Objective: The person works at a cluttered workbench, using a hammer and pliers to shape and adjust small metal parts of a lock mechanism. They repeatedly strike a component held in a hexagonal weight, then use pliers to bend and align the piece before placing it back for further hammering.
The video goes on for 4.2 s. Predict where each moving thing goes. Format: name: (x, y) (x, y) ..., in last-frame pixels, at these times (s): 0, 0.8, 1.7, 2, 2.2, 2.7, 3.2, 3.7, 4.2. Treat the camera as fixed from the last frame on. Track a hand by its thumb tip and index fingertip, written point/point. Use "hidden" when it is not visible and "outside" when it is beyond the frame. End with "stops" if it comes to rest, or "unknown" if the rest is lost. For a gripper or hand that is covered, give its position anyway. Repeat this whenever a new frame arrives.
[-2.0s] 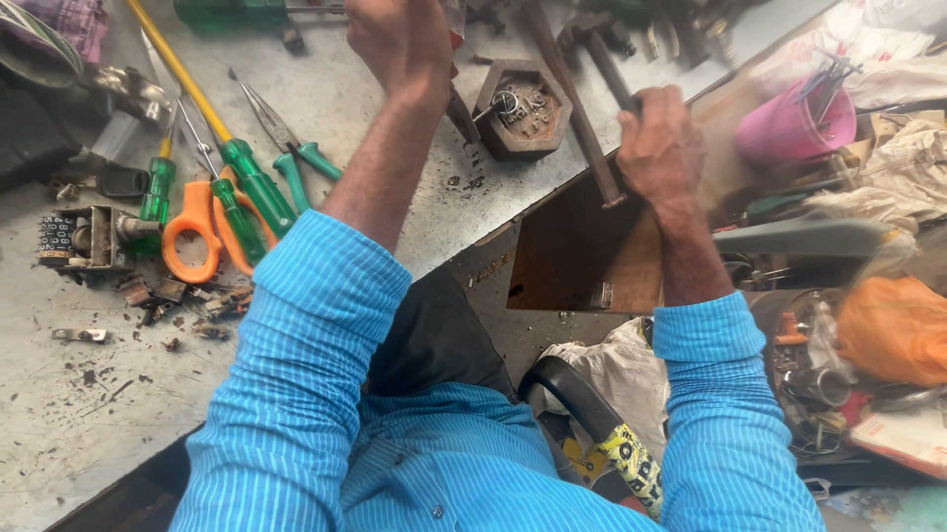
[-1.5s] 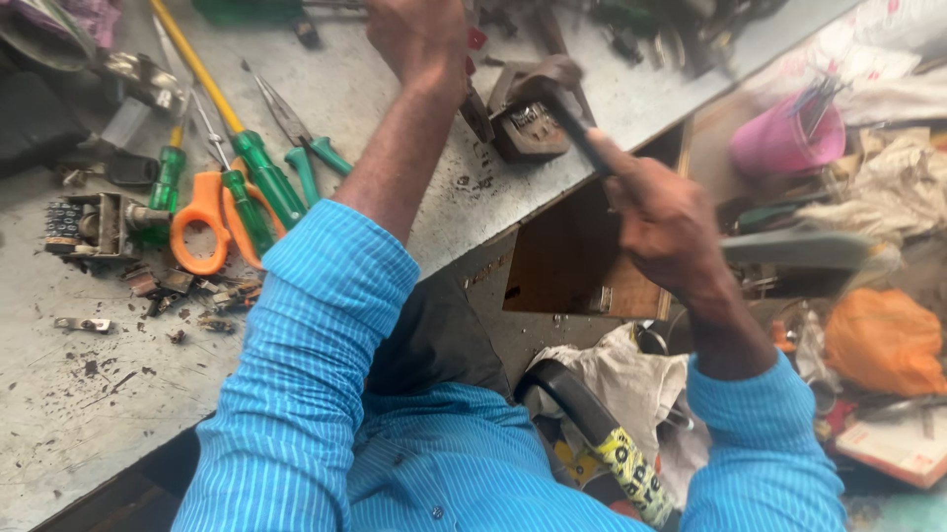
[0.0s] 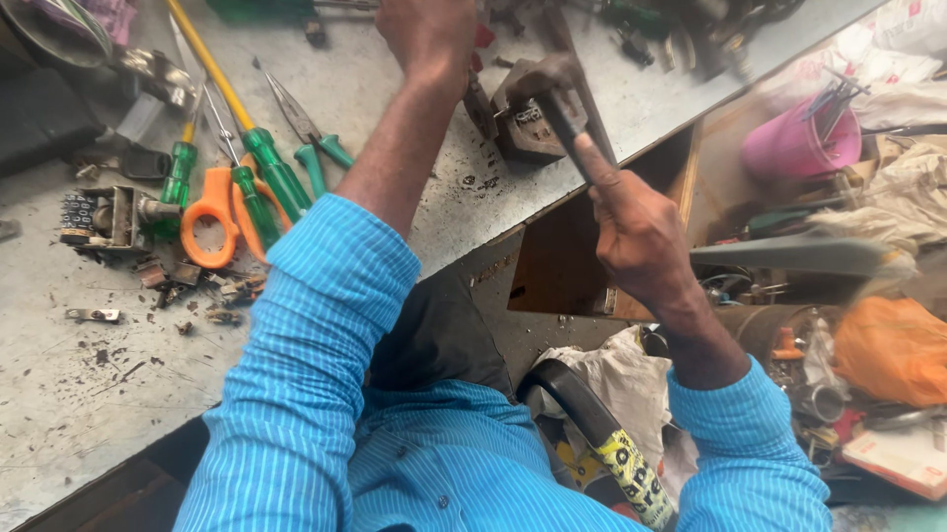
claw hammer with dark handle: (564, 129) (592, 121) (624, 95) (576, 128) (803, 94) (707, 95) (641, 95) (610, 30) (610, 30)
red-handled combination pliers: (473, 71) (476, 73) (474, 67) (477, 71) (473, 75) (474, 71) (451, 66) (446, 45) (460, 84)
small key with black plastic head: (506, 112) hidden (515, 103) (510, 106) (515, 109) (515, 105) (524, 80) (524, 80) (567, 31)
left hand: outside outside/(466, 14) outside/(464, 5) outside/(468, 9) outside/(457, 5) outside outside outside (539, 3)/outside
right hand: (600, 193)/(592, 136) (631, 212)/(617, 139) (651, 198)/(648, 143) (608, 198)/(603, 177) (729, 188)/(768, 138) (629, 194)/(622, 158) (646, 149)/(667, 95) (604, 86)/(606, 63) (588, 15)/(576, 4)

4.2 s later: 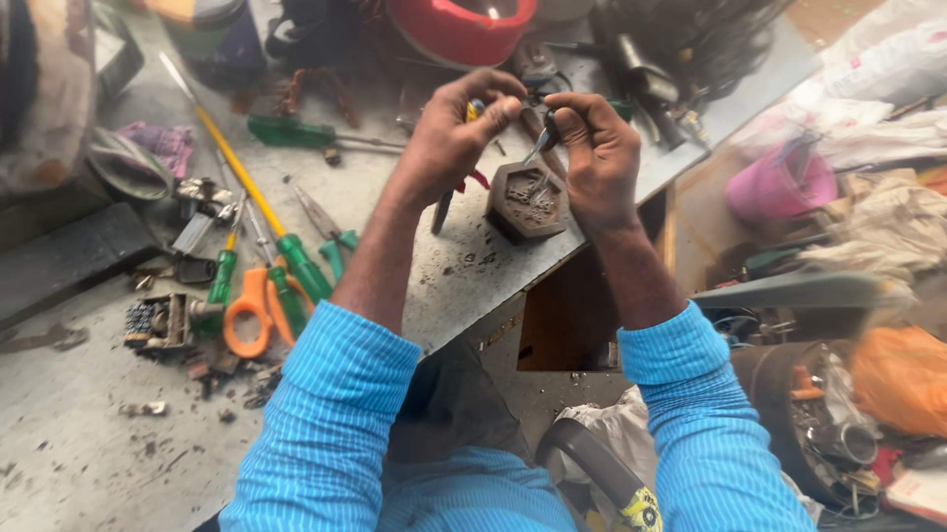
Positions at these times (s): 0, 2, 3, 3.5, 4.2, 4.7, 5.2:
red-handled combination pliers: (456, 174) (435, 171) (494, 200) (517, 175) (494, 182) (495, 149) (583, 227)
small key with black plastic head: (543, 126) hidden (570, 155) (560, 141) (566, 125) (553, 130) (534, 138)
left hand: (516, 107)/(522, 96) (484, 108)/(481, 108) (559, 154)/(545, 164) (554, 134)/(535, 140) (557, 130)/(537, 147) (492, 58)/(514, 62) (511, 182)/(532, 198)
right hand: (558, 112)/(548, 104) (743, 292)/(752, 280) (592, 147)/(579, 150) (577, 136)/(562, 154) (594, 128)/(567, 140) (480, 200)/(491, 160) (608, 240)/(623, 187)

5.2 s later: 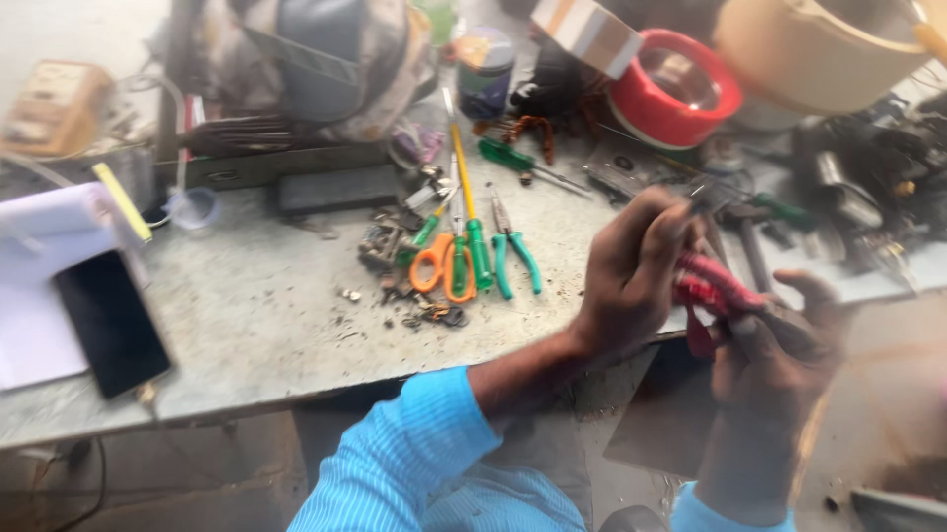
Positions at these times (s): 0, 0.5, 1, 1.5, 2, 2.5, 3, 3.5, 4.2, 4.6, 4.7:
red-handled combination pliers: (725, 293) (517, 381) (440, 417) (403, 445) (425, 458) (426, 478) (449, 472) (508, 442) (510, 463) (459, 514) (461, 508)
small key with black plastic head: (701, 197) (392, 355) (352, 359) (378, 364) (398, 375) (418, 387) (426, 408) (449, 411) (453, 429) (446, 434) (452, 427)
left hand: (668, 225)/(683, 248) (372, 376)/(382, 366) (351, 381)/(345, 367) (374, 385)/(364, 372) (386, 392)/(379, 377) (396, 406)/(396, 382) (420, 411)/(417, 412) (442, 419)/(436, 419) (446, 429)/(443, 422) (437, 440)/(454, 441) (436, 434)/(451, 434)
right hand: (748, 317)/(781, 276) (532, 343)/(508, 333) (458, 428)/(435, 411) (445, 472)/(412, 464) (469, 478)/(429, 476) (481, 495)/(426, 494) (470, 505)/(463, 517) (535, 470)/(525, 454) (538, 508)/(527, 494) (503, 531)/outside (506, 521)/outside

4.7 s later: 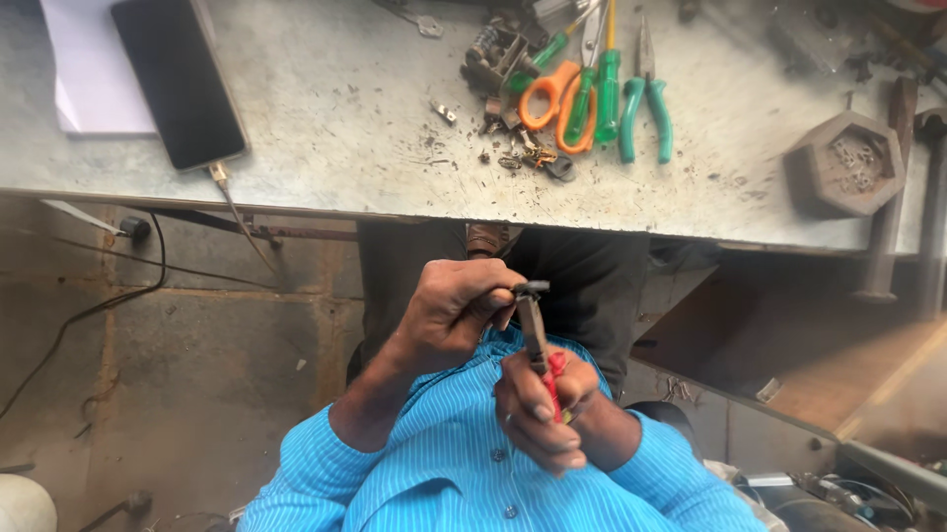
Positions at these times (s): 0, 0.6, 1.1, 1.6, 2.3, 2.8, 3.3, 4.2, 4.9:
red-handled combination pliers: (543, 364) (547, 332) (544, 305) (590, 349) (665, 241) (712, 164) stops
small key with black plastic head: (528, 287) (511, 253) (504, 247) (557, 284) (535, 265) (540, 273) (540, 286) (521, 265) (487, 243)
left hand: (513, 289)/(524, 293) (501, 273)/(499, 245) (494, 259)/(490, 242) (539, 278)/(552, 300) (518, 272)/(531, 253) (529, 279)/(523, 276) (537, 291)/(523, 289) (518, 259)/(511, 257) (482, 235)/(487, 235)
right hand: (566, 386)/(550, 408) (557, 375)/(544, 313) (551, 314)/(527, 299) (616, 322)/(564, 350) (640, 241)/(667, 217) (680, 177)/(700, 160) (557, 291)/(543, 275) (534, 271)/(527, 256) (566, 61)/(556, 36)

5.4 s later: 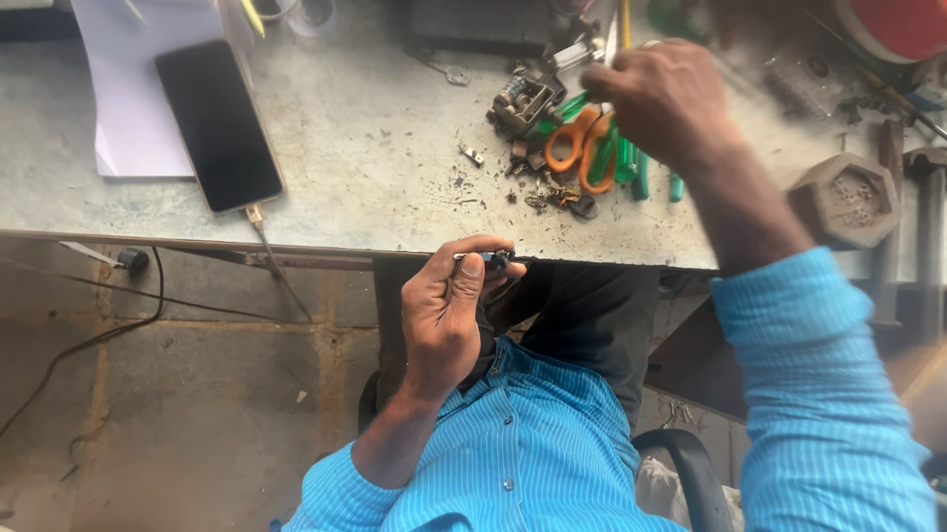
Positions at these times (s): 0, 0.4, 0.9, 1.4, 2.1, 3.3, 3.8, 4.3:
small key with black plastic head: (491, 259) (493, 253) (486, 253) (481, 246) (487, 255) (483, 278) (480, 283) (493, 292)
small green screwdriver with yellow collar: (571, 108) (591, 102) (693, 40) (558, 261) (560, 262) (552, 288) (560, 285) (573, 290)
left hand: (474, 257)/(503, 245) (478, 252)/(501, 240) (481, 256)/(493, 239) (481, 254)/(485, 231) (491, 257)/(491, 235) (485, 273)/(487, 254) (479, 272)/(489, 255) (483, 286)/(505, 268)
right hand: (600, 73)/(595, 86) (628, 75)/(611, 76) (724, 68)/(725, 59) (592, 283)/(588, 257) (587, 281)/(581, 259) (571, 338)/(541, 286) (565, 328)/(536, 280) (589, 332)/(546, 289)

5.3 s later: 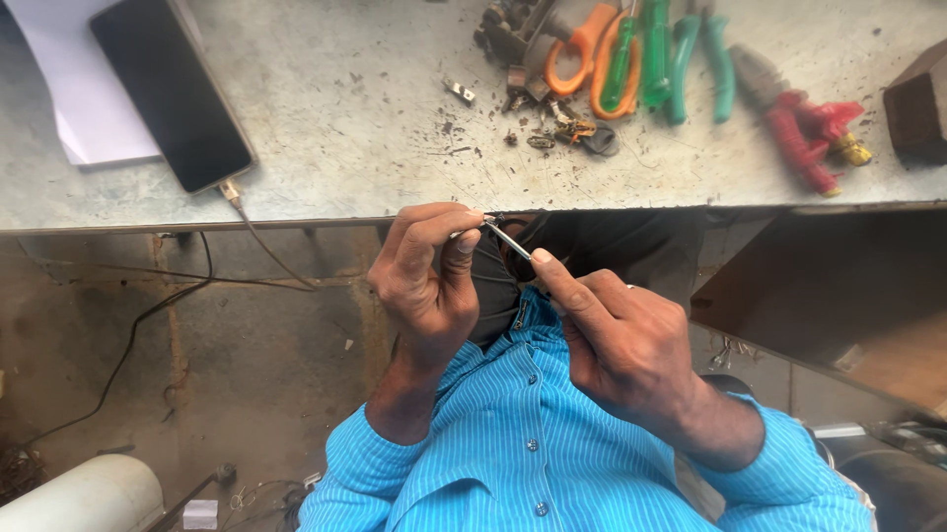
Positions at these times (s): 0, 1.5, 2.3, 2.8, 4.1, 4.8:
small key with black plastic head: (476, 226) (482, 213) (486, 211) (482, 208) (490, 214) (498, 232)
small green screwdriver with yellow collar: (545, 270) (685, 91) stops
teal-handled needle-nose pliers: (700, 37) (698, 29) (694, 29) outside (577, 205) (576, 244)
left hand: (477, 225)/(475, 217) (489, 222)/(480, 205) (494, 218)/(490, 203) (485, 215)/(481, 200) (493, 218)/(497, 205) (504, 235)/(513, 232)
right hand: (565, 301)/(541, 253) (695, 39)/(721, 33) (713, 39)/outside outside (632, 208)/(567, 157) (602, 241)/(590, 207)

